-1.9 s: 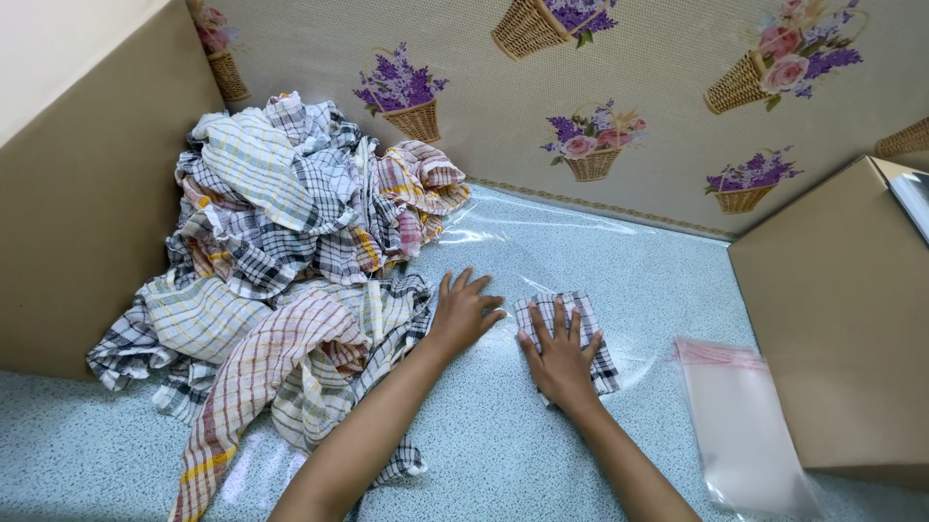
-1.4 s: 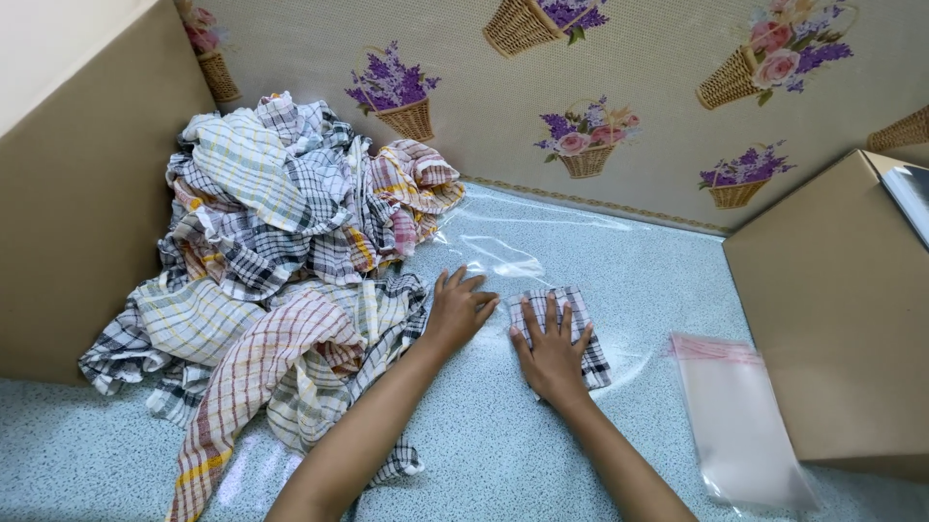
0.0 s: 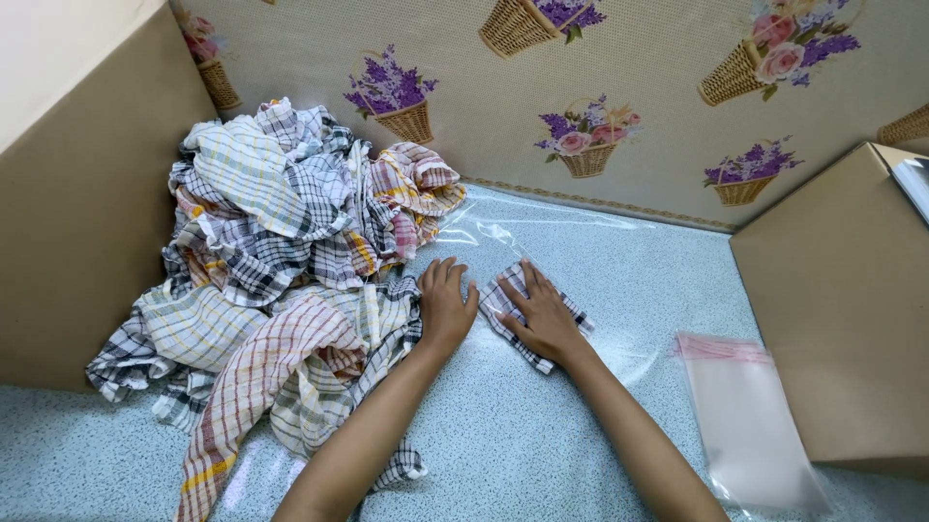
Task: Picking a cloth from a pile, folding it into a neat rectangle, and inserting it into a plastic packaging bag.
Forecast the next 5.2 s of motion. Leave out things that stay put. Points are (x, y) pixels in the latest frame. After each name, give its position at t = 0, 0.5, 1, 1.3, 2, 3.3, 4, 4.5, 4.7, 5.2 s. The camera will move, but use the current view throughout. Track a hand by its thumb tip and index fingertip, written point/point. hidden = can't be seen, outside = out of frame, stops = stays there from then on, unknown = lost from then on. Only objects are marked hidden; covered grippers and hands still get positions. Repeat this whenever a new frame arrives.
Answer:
folded black-and-white plaid cloth: (533, 316) (521, 301) (545, 346) (544, 342) (539, 338) (527, 297) (530, 318) (528, 315) (526, 318) (524, 326)
clear plastic packaging bag: (493, 268) (487, 261) (519, 300) (519, 296) (522, 299) (528, 307) (535, 321) (532, 320) (533, 324) (532, 330)
left hand: (472, 284)/(467, 271) (467, 287)/(465, 272) (490, 310)/(495, 305) (490, 312)/(496, 306) (466, 294)/(475, 278) (470, 294)/(476, 269) (475, 294)/(476, 291) (477, 294)/(484, 279) (476, 292)/(482, 285) (478, 297)/(486, 290)
right hand: (495, 314)/(498, 280) (473, 306)/(488, 262) (500, 328)/(524, 299) (493, 337)/(517, 294) (502, 348)/(499, 314) (483, 307)/(485, 277) (494, 322)/(506, 289) (494, 323)/(505, 274) (491, 332)/(498, 282) (478, 318)/(494, 281)

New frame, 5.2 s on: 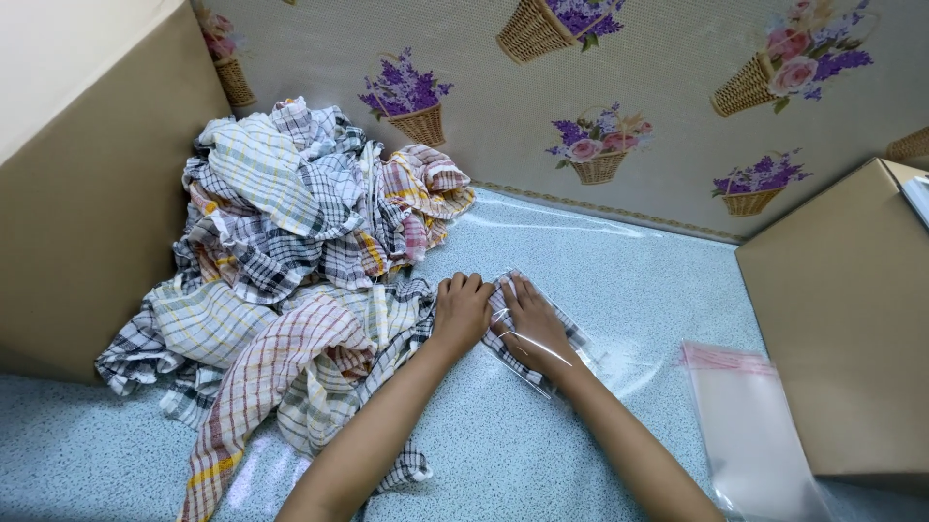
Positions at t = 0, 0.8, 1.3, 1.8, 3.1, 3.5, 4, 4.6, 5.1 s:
folded black-and-white plaid cloth: (530, 329) (526, 331) (526, 331) (521, 332) (490, 305) (489, 303) (490, 292) (492, 282) (526, 291)
clear plastic packaging bag: (537, 334) (536, 337) (534, 337) (530, 336) (506, 308) (505, 306) (500, 293) (496, 282) (529, 291)
left hand: (484, 299)/(492, 292) (470, 290)/(487, 282) (497, 300)/(506, 280) (499, 309)/(506, 285) (485, 301)/(471, 271) (483, 301)/(476, 268) (499, 304)/(478, 276) (494, 299)/(476, 268) (510, 311)/(505, 278)
right hand: (484, 320)/(500, 283) (500, 360)/(519, 312) (503, 365)/(513, 311) (517, 376)/(526, 322) (496, 304)/(516, 281) (510, 310)/(535, 285) (539, 302)/(544, 299) (532, 300)/(547, 297) (548, 303)/(570, 296)

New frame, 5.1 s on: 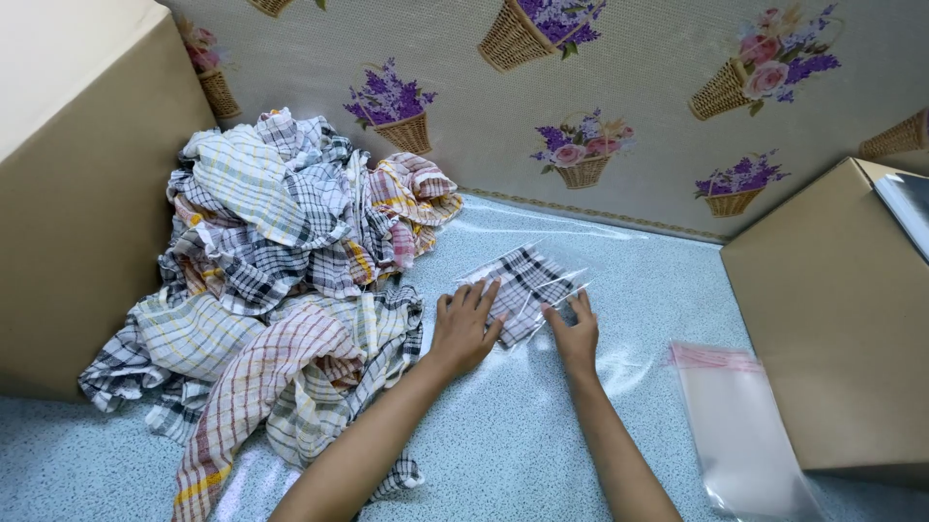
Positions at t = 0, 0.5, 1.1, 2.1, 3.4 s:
folded black-and-white plaid cloth: (518, 294) (569, 257) (513, 310) (514, 315) (630, 275)
clear plastic packaging bag: (521, 294) (569, 252) (510, 310) (509, 315) (626, 275)
left hand: (503, 315)/(497, 282) (480, 295)/(473, 271) (481, 298)/(483, 275) (498, 311)/(489, 283) (491, 313)/(479, 286)
right hand: (540, 305)/(562, 298) (574, 307)/(570, 288) (514, 324)/(526, 299) (496, 330)/(515, 290) (591, 293)/(613, 291)

